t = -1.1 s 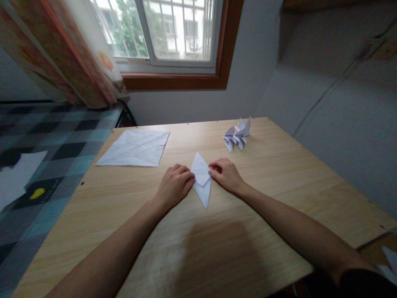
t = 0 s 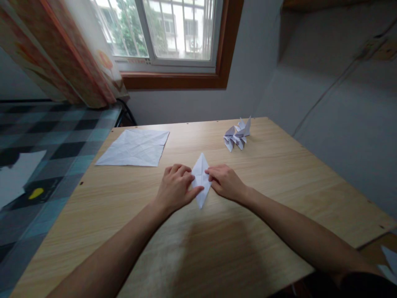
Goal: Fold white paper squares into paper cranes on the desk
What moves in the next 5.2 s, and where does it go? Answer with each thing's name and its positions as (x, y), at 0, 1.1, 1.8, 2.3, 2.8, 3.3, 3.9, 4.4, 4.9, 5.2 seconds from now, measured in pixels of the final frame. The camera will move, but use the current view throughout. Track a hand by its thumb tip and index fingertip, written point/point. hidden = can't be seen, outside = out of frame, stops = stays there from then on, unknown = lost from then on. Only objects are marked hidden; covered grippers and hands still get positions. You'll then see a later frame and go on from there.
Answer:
left hand: (202, 188)/(194, 182) (189, 179)/(193, 179) (196, 183)/(193, 187) (195, 186)/(201, 188) (197, 184)/(199, 185) (196, 181)/(198, 177) (199, 185)/(196, 181) (198, 181)/(196, 167) (199, 191)/(200, 188) (198, 183)/(194, 186)
right hand: (213, 181)/(209, 183) (208, 190)/(203, 182) (206, 185)/(207, 187) (206, 190)/(202, 192) (206, 176)/(201, 171) (207, 180)/(200, 182) (205, 178)/(203, 170) (204, 173)/(202, 173) (207, 191)/(206, 190) (207, 181)/(210, 185)

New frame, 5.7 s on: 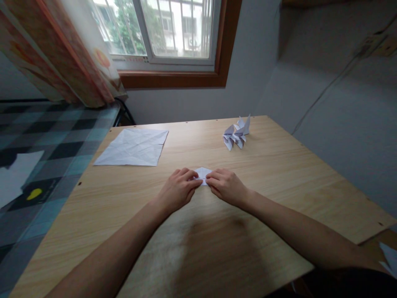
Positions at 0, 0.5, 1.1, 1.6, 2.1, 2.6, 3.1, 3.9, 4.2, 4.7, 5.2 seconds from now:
white folded paper crane: (202, 176) (203, 176) (203, 181) (200, 183) (198, 179) (197, 178) (197, 177) (193, 165) (189, 167) (188, 167) (189, 171)
left hand: (197, 186)/(203, 184) (201, 191)/(204, 186) (200, 188)/(202, 186) (196, 183)/(197, 180) (196, 181)/(195, 173) (196, 181)/(191, 166) (195, 180)/(190, 160) (196, 172)/(187, 167) (197, 174)/(198, 172) stops
right hand: (209, 185)/(206, 187) (207, 174)/(203, 168) (208, 183)/(201, 180) (206, 186)/(202, 185) (203, 186)/(198, 178) (204, 179)/(198, 171) (200, 175)/(195, 166) (198, 171)/(199, 171) (200, 173)/(195, 176) (200, 175)/(194, 173) (197, 170)/(198, 164)

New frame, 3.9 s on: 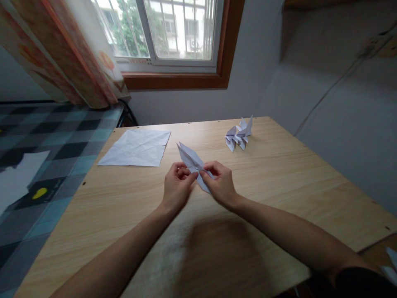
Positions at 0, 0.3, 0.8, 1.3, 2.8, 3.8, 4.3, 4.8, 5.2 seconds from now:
white folded paper crane: (195, 166) (191, 168) (190, 168) (191, 172) (198, 177) (194, 175) (201, 165) stops
left hand: (198, 173)/(190, 168) (200, 175)/(200, 173) (200, 173)/(202, 175) (199, 173)/(199, 175) (198, 178)/(195, 175) (195, 173)/(189, 168) (195, 172)/(194, 165) (197, 173)/(189, 174) (202, 180)/(198, 178)
right hand: (201, 172)/(201, 172) (203, 174)/(197, 177) (202, 176)/(197, 174) (200, 171)/(201, 165) (199, 177)/(203, 177) (205, 175)/(199, 171) (198, 175)/(202, 175) (198, 176)/(205, 177) (194, 186)/(200, 176)

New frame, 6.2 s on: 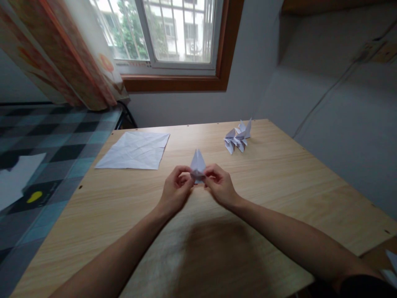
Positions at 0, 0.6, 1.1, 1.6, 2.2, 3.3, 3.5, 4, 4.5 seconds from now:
white folded paper crane: (198, 169) (197, 180) (198, 183) (202, 177) (203, 170) (199, 191) (197, 190) (199, 191) (201, 183)
left hand: (197, 180)/(192, 174) (200, 181)/(194, 185) (200, 186)/(192, 189) (191, 178)/(196, 183) (192, 175)/(183, 172) (203, 187)/(198, 187) (203, 187)/(199, 185) (200, 181)/(197, 172) (205, 185)/(200, 180)
right hand: (202, 179)/(202, 177) (209, 170)/(204, 171) (207, 173)/(207, 179) (211, 162)/(213, 169) (217, 158)/(222, 151) (206, 168)/(210, 157) (207, 170)/(205, 157) (203, 175)/(202, 174) (205, 174)/(211, 173)

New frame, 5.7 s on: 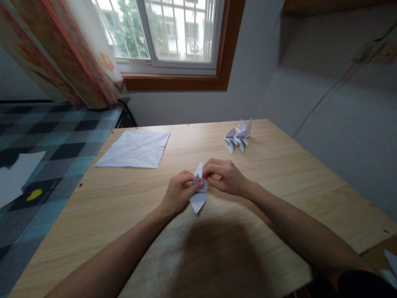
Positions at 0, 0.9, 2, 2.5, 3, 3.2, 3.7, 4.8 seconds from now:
white folded paper crane: (200, 188) (200, 186) (218, 135) stops
creased white paper square: (138, 150) (138, 150) (138, 150) (139, 149) (193, 180) (203, 179) (202, 180) (200, 169)
left hand: (203, 183)/(201, 189) (204, 186)/(201, 173) (197, 178)/(190, 162) (144, 165)/(148, 158) (215, 211)/(214, 196) (200, 194)/(200, 173) (183, 200)/(184, 174) (165, 172)/(161, 155)
right hand: (207, 178)/(205, 183) (204, 175)/(204, 174) (220, 136)/(220, 125) (231, 171)/(229, 158) (225, 174)/(221, 164) (212, 182)/(207, 165) (225, 189)/(215, 173) (228, 172)/(229, 162)

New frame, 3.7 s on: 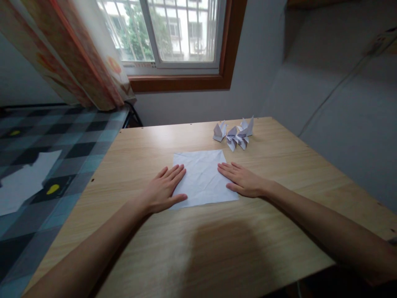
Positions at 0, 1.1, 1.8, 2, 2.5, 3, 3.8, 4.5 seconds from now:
creased white paper square: (202, 176) (201, 166) (202, 167) (202, 167) (195, 169) (195, 168) (192, 167) (204, 177)
left hand: (186, 195)/(186, 171) (169, 169)/(164, 153) (195, 178)/(190, 159) (191, 177)/(187, 159) (204, 191)/(198, 185) (196, 179)/(197, 174) (204, 186)/(204, 178) (192, 170)/(181, 148)
right hand: (227, 186)/(216, 171) (229, 169)/(230, 159) (211, 185)/(210, 163) (222, 183)/(217, 167) (211, 187)/(205, 185) (215, 174)/(209, 169) (220, 179)/(223, 183) (217, 189)/(209, 187)

